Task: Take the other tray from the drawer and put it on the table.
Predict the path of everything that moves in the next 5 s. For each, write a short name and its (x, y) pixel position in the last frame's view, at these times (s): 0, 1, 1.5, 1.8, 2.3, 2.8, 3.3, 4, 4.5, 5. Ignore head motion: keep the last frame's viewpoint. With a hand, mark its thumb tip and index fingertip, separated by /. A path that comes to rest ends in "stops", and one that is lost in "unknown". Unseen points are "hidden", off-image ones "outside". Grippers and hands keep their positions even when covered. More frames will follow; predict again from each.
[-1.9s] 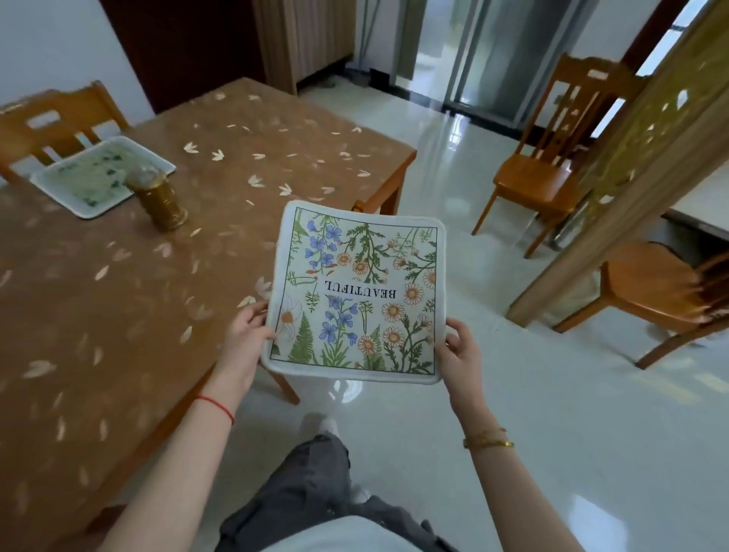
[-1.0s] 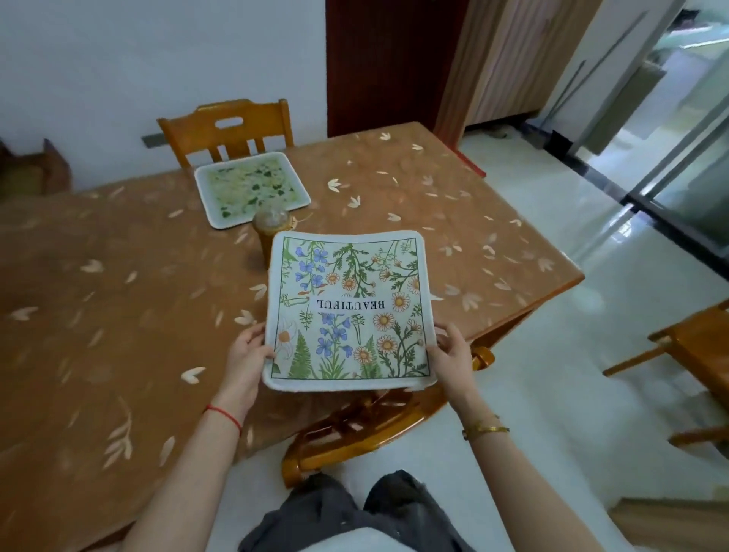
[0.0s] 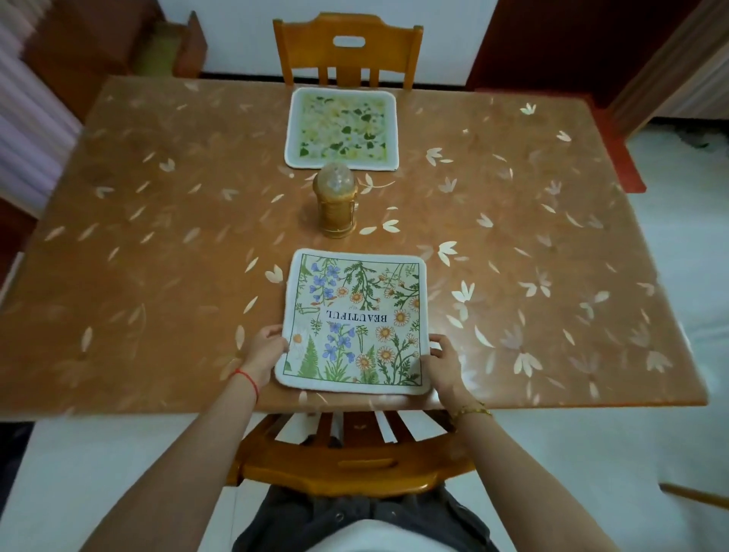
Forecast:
left hand: (282, 351)/(284, 330) (296, 339)/(295, 335) (304, 359)/(300, 354) (280, 340)/(264, 334) (289, 371)/(292, 370) (313, 359)/(310, 359) (286, 379)/(286, 367) (289, 382)/(287, 373) (298, 331)/(292, 312) (313, 284)/(305, 254)
right hand: (427, 361)/(424, 342) (428, 334)/(432, 340) (388, 389)/(385, 375) (419, 371)/(410, 351) (416, 323)/(407, 334) (404, 379)/(403, 358) (423, 347)/(431, 337) (436, 366)/(433, 345) (433, 332)/(437, 322) (396, 279)/(403, 262)

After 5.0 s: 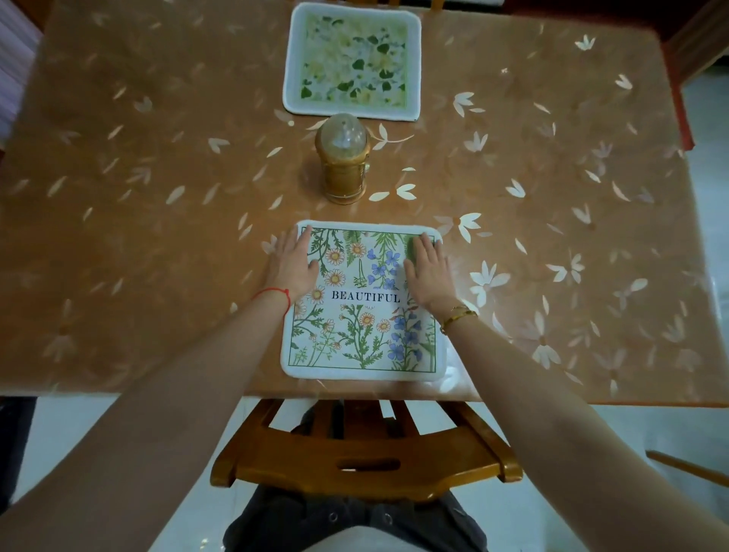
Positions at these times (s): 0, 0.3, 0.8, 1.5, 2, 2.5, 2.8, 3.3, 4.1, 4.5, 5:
floral tray printed BEAUTIFUL: (364, 298) (364, 295) (365, 296) (367, 308) (367, 316) (366, 318) (364, 315) (343, 319) (341, 312) (343, 301) (342, 299)
left hand: (314, 259)/(305, 224) (313, 254)/(305, 225) (312, 263)/(302, 235) (317, 323)/(298, 294) (313, 356)/(294, 323) (294, 353)/(292, 329) (286, 360)/(275, 324) (268, 363)/(265, 323) (275, 299)/(273, 272) (301, 251)/(299, 214) (299, 259)/(298, 226)
right hand: (409, 258)/(417, 237) (407, 253)/(415, 231) (423, 264)/(436, 246) (421, 324)/(434, 302) (410, 353)/(424, 327) (427, 356)/(427, 349) (435, 360)/(445, 342) (428, 365)/(432, 347) (411, 278)/(418, 264) (396, 260)/(403, 251) (388, 253)/(395, 234)

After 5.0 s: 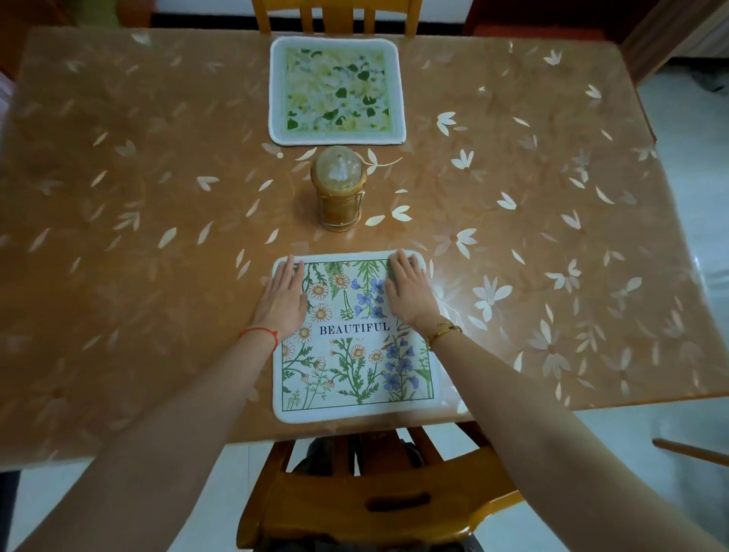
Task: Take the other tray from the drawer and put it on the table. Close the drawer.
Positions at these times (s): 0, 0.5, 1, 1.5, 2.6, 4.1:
floral tray printed BEAUTIFUL: (353, 331) (353, 336) (354, 350) (356, 364) (449, 472) hidden
left hand: (302, 291)/(298, 259) (293, 311)/(283, 281) (296, 378)/(284, 344) (298, 420)/(286, 382) (692, 548)/(697, 532) outside
right hand: (391, 278)/(396, 257) (406, 300)/(418, 277) (408, 354)/(420, 329) (405, 398)/(432, 382) outside outside

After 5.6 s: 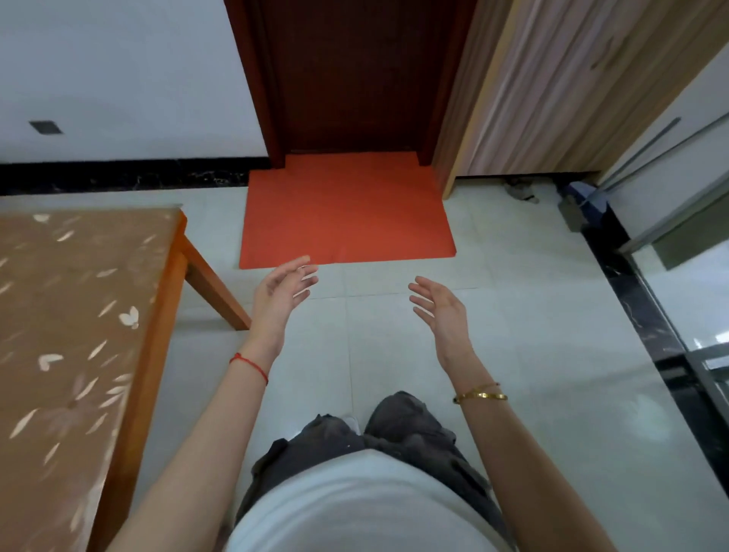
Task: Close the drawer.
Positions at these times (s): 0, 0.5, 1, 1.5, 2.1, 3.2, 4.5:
left hand: (302, 270)/(310, 260) (331, 158)/(330, 155) (298, 114)/(295, 114) (215, 63)/(216, 64) (130, 27)/(128, 24) outside outside
right hand: (432, 285)/(415, 281) (429, 161)/(414, 167) (379, 109)/(367, 117) (290, 56)/(280, 64) (200, 15)/(193, 22) outside outside

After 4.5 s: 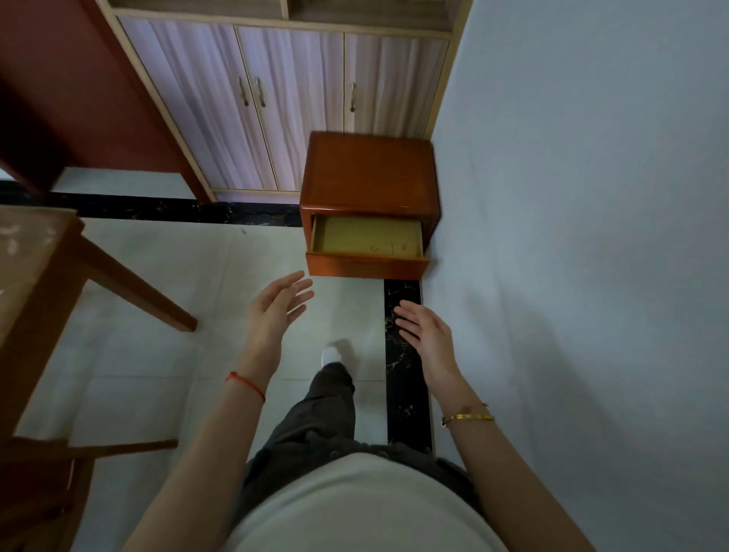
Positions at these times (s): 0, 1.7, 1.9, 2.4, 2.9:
left hand: (293, 286)/(305, 277) (337, 248)/(338, 242) (336, 250)/(337, 247) (340, 225)/(336, 222) (341, 215)/(341, 212)
right hand: (414, 308)/(400, 305) (390, 251)/(390, 254) (391, 249)/(391, 253) (391, 226)/(392, 231) (391, 220)/(393, 223)

